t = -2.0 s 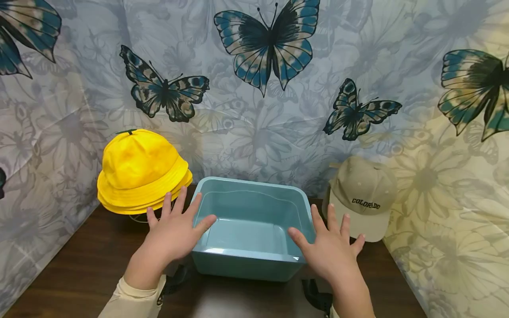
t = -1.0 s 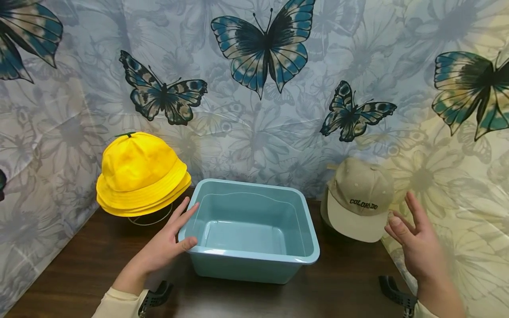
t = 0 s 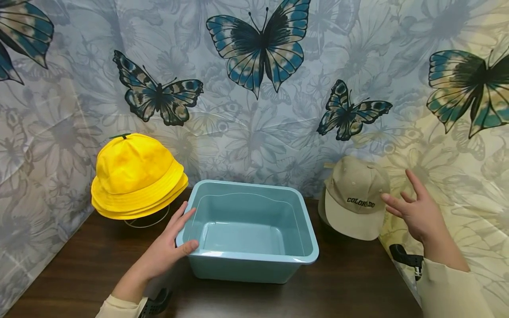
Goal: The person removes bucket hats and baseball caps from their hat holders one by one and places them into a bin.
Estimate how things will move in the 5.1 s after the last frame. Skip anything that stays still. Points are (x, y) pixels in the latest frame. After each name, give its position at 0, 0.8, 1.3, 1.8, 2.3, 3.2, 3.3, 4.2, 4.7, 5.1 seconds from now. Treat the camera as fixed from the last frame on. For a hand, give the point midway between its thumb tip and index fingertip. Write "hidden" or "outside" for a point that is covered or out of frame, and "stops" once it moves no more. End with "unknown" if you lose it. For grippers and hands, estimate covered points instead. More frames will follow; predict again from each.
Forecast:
beige Colorado baseball cap: (357, 197) (357, 197) (357, 197) (356, 197) (355, 197) (358, 195) (359, 194) (375, 187) (389, 185) (395, 180)
right hand: (403, 182) (386, 176) (378, 176) (375, 177) (376, 178) (382, 176) (383, 175) (406, 170) (423, 168) (429, 161)

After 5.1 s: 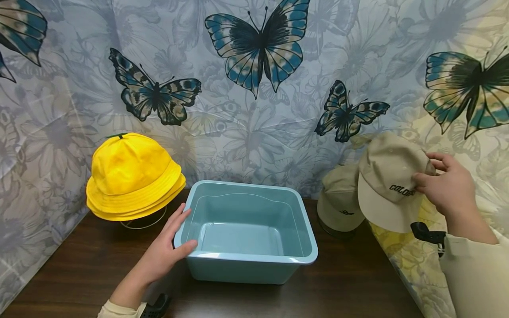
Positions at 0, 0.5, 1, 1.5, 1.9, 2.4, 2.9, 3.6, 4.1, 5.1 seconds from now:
beige Colorado baseball cap: (393, 180) (395, 169) (390, 153) (360, 157) (323, 163) (290, 171) (267, 181) (252, 204) (247, 218) (240, 232)
right hand: (427, 162) (433, 148) (433, 132) (398, 133) (361, 141) (321, 151) (297, 163) (275, 184) (266, 196) (250, 216)

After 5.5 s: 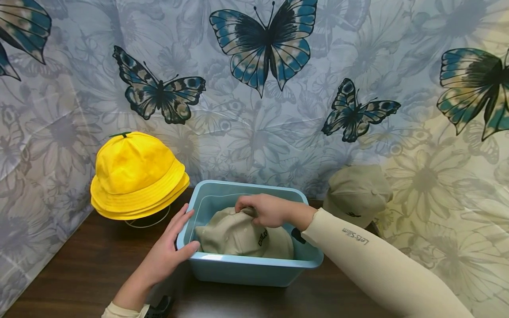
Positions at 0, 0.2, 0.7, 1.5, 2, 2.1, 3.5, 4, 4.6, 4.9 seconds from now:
right hand: (251, 218) (251, 220) (254, 217) (265, 203) (278, 206) (285, 207) (388, 216) (385, 207) (378, 197) (375, 193)

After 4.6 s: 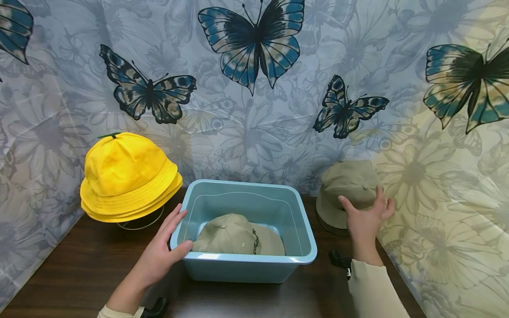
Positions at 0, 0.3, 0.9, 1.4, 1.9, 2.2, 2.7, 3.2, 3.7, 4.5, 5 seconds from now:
khaki baseball cap with small black logo: (348, 190) (348, 190) (348, 190) (347, 188) (348, 188) (347, 189) (350, 191) (351, 193) (353, 194) (366, 193) (373, 195)
right hand: (369, 191) (366, 188) (362, 183) (360, 182) (359, 184) (362, 188) (367, 193) (374, 194) (381, 194) (403, 188) (409, 186)

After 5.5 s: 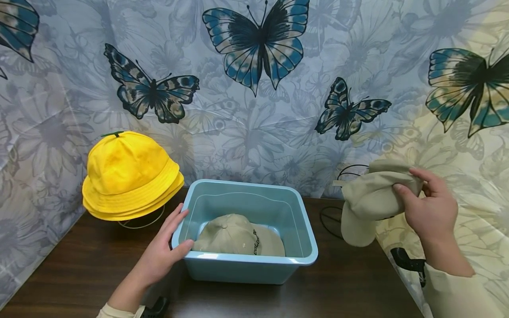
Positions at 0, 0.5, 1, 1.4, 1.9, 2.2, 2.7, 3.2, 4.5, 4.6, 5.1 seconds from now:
khaki baseball cap with small black logo: (377, 196) (349, 178) (286, 185) (249, 211) (233, 223) (236, 225) (234, 233) stops
right hand: (412, 176) (383, 156) (305, 156) (252, 181) (228, 194) (233, 197) (229, 216) (238, 222) (302, 233) (309, 237) (310, 238)

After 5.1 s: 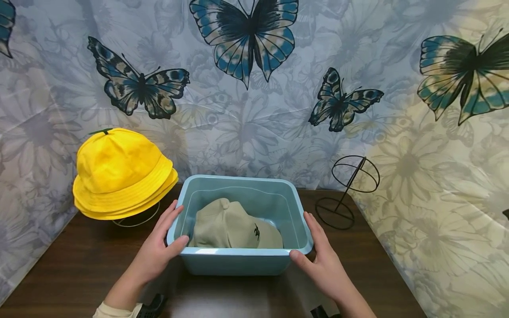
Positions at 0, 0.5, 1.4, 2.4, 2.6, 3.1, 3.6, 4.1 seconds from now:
left hand: (191, 221) (191, 221) (191, 220) (191, 220) (191, 220) (190, 220) (173, 216) (116, 185)
right hand: (305, 231) (297, 224) (294, 223) unknown

